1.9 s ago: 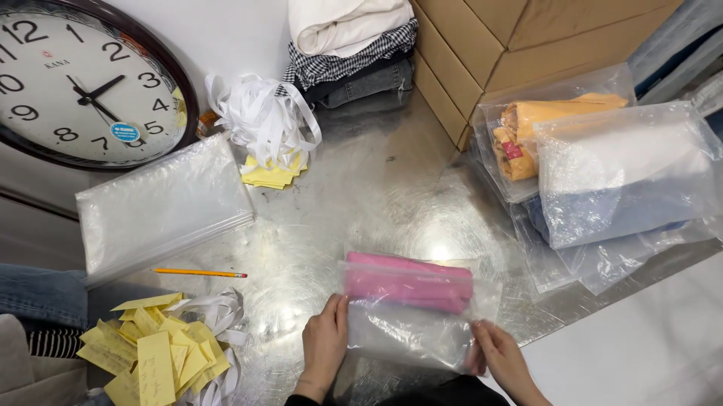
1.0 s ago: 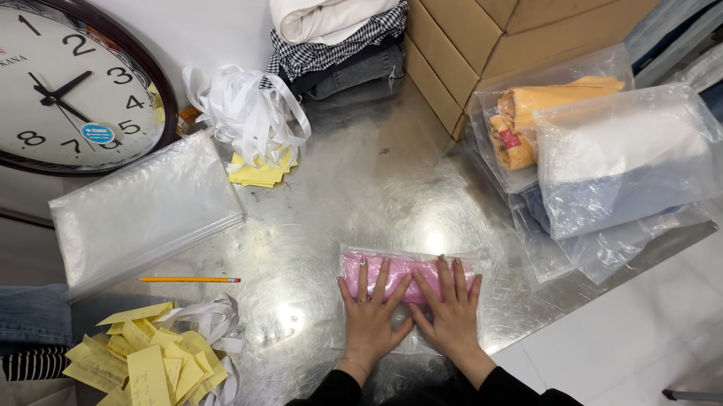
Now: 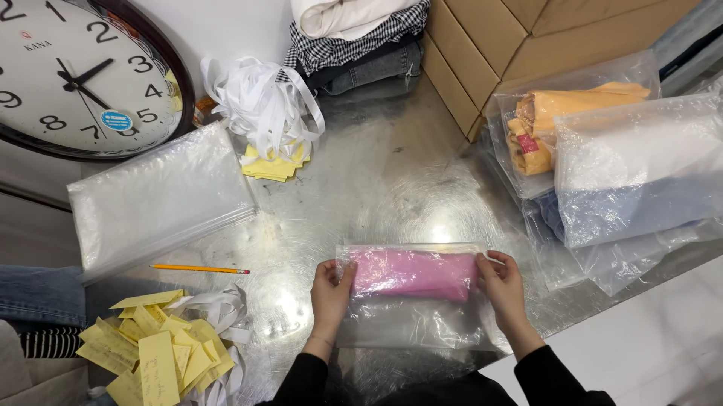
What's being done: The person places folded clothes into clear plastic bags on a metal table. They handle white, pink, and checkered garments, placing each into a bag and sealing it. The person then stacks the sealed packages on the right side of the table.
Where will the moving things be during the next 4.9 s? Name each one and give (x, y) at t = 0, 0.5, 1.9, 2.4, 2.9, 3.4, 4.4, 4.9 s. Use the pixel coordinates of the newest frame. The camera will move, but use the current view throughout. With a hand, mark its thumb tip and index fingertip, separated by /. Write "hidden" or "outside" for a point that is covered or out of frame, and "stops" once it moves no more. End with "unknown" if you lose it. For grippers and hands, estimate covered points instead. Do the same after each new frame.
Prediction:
pink garment in clear plastic bag: (411, 288) (412, 287) (382, 288) (382, 288) (382, 288) (392, 288) (571, 111) (580, 103)
left hand: (355, 266)/(342, 267) (354, 248)/(350, 246) (353, 339)/(337, 308) (390, 301)/(376, 265) (333, 301)/(298, 288) (346, 292)/(334, 295) (526, 114)/(491, 114) (468, 167)/(459, 157)
right hand: (477, 257)/(484, 258) (481, 242)/(480, 239) (462, 299)/(463, 295) (399, 287)/(402, 254) (427, 276)/(455, 249) (446, 253)/(445, 270) (624, 68)/(620, 67) (610, 141)/(607, 125)

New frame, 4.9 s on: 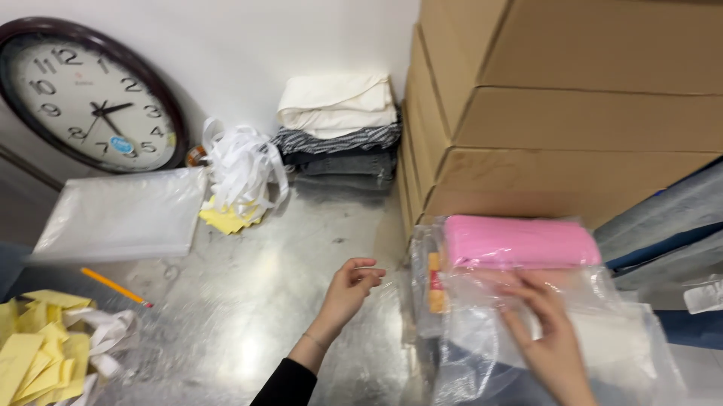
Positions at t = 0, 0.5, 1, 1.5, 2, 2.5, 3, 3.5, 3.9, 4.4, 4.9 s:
clear plastic bag: (124, 214) (124, 214) (124, 214) (137, 218) (259, 310) (293, 329) (291, 302) (283, 321) (315, 290) (352, 290) (349, 314)
left hand: (375, 279)/(375, 266) (190, 295)/(200, 286) (139, 297)/(146, 291) (124, 307)/(134, 301) (99, 344)/(147, 329) (205, 316)/(203, 303) (230, 310)/(228, 309) (236, 337)/(202, 344) (200, 385)/(190, 396) (232, 298)/(236, 286) (232, 382)/(225, 343)
right hand: (504, 306)/(504, 289) (296, 281)/(295, 277) (214, 244)/(221, 252) (196, 223)/(204, 231) (332, 340)/(344, 349) (358, 333)/(366, 336) (250, 306)/(271, 287) (238, 309)/(237, 310) (384, 279)/(387, 281) (411, 321)/(433, 323) (403, 278)/(405, 265)

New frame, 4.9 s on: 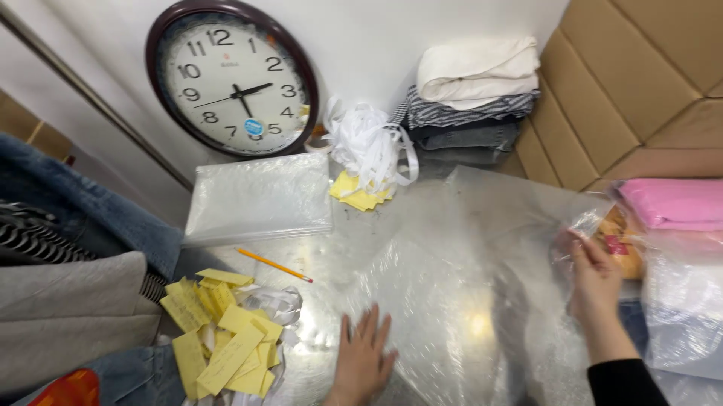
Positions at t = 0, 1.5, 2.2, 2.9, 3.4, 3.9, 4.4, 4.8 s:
folded white garment: (478, 72) (478, 72) (478, 72) (483, 75) (513, 99) (483, 304) (497, 383) outside
clear plastic bag: (474, 288) (391, 245) (391, 270) (396, 258) (396, 258) (396, 258) (388, 261) (431, 263)
black-and-white checkered garment: (470, 111) (470, 111) (470, 111) (470, 111) (454, 94) (473, 176) stops
left hand: (398, 352)/(391, 315) (373, 354)/(369, 352) (365, 310)/(361, 298) (443, 66)/(419, 94) (488, 105)/(446, 115) (452, 358)/(424, 322) (379, 348)/(374, 346) (435, 327)/(437, 328)
right hand: (571, 245)/(571, 232) (389, 356)/(387, 346) (488, 275)/(481, 265) (482, 106)/(469, 117) (539, 95)/(495, 112) (490, 290)/(477, 291) (497, 369)/(485, 356) (486, 388)/(486, 380)

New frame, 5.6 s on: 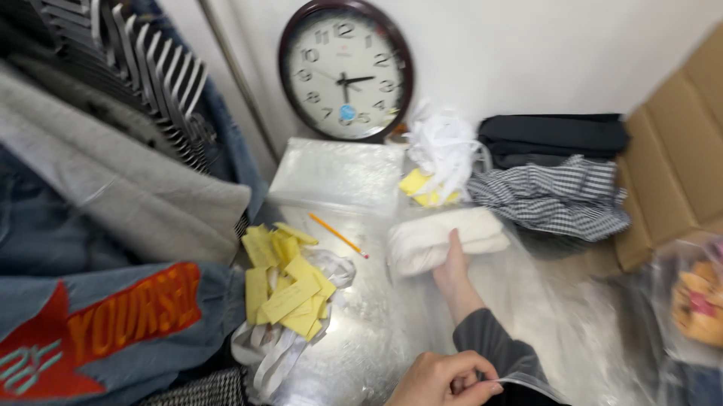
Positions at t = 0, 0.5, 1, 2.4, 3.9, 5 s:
folded white garment: (446, 239) (443, 218) (444, 224) (442, 248) (454, 327) (457, 322)
clear plastic bag: (480, 310) (498, 323) (469, 312) (453, 346) (457, 349) (457, 339)
left hand: (499, 387)/(492, 383) (414, 354)/(403, 345) outside (368, 377)/(360, 358) (376, 304)/(368, 330) (450, 333)/(449, 297)
right hand: (453, 228)/(456, 227) (464, 244)/(467, 242) outside/(567, 383) (555, 390)/(558, 357) (547, 396)/(589, 380) (446, 351)/(459, 318)

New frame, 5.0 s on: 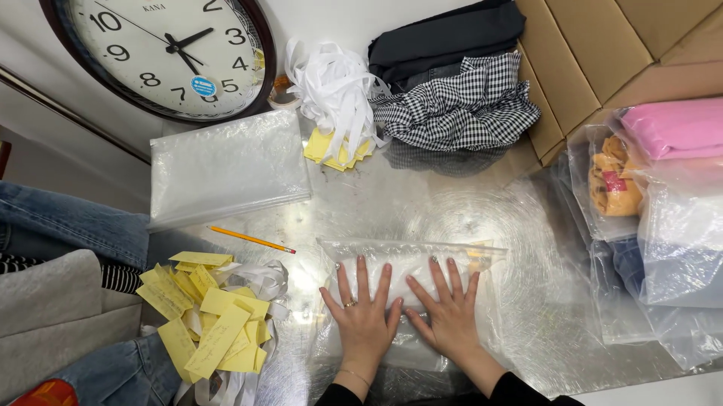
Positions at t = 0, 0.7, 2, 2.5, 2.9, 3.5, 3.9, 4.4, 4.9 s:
folded white garment: (404, 284) (402, 275) (412, 271) (412, 271) (412, 271) (412, 271) (411, 271) (578, 220) (712, 147)
clear plastic bag: (409, 302) (410, 297) (415, 298) (415, 298) (415, 298) (415, 298) (418, 301) (579, 259) (706, 185)
left hand: (402, 296)/(389, 264) (336, 236)/(333, 242) (330, 366)/(343, 358) (402, 272)/(385, 238) (405, 301)/(396, 269) (344, 306)/(310, 293) (351, 273)/(337, 283) (487, 247)/(477, 231) (669, 157)/(608, 153)
right hand: (404, 311)/(406, 277) (487, 241)/(489, 240) (542, 328)/(524, 323) (416, 261)/(426, 226) (423, 296)/(428, 262) (491, 271)/(522, 255) (480, 263)/(470, 260) (702, 248)/(698, 235) outside

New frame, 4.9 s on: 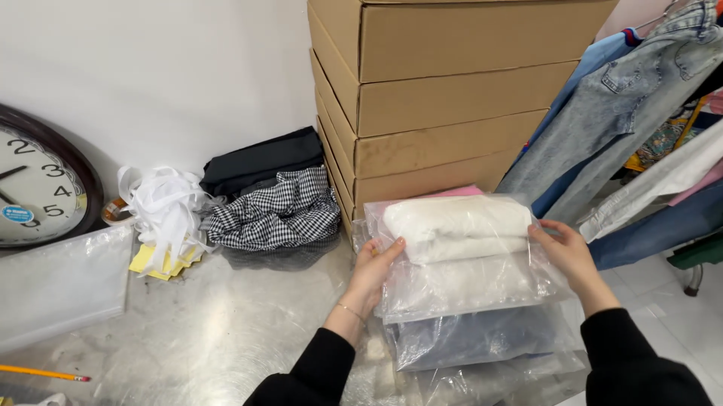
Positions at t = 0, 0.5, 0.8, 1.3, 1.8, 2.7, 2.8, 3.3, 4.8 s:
clear plastic bag: (59, 288) (59, 288) (59, 288) (59, 288) (47, 292) (222, 377) (240, 382) (236, 392) (225, 402)
left hand: (403, 241)/(383, 240) (389, 273)/(380, 259) (262, 335)/(267, 326) outside/(92, 398) outside outside/(150, 401) outside/(176, 400) outside outside
right hand: (532, 228)/(535, 224) (531, 226)/(540, 207) (385, 309)/(379, 304) (177, 328)/(177, 324) (143, 302)/(145, 300) (334, 371)/(339, 365) (333, 380)/(351, 372) (319, 357)/(318, 355) outside/(340, 374)

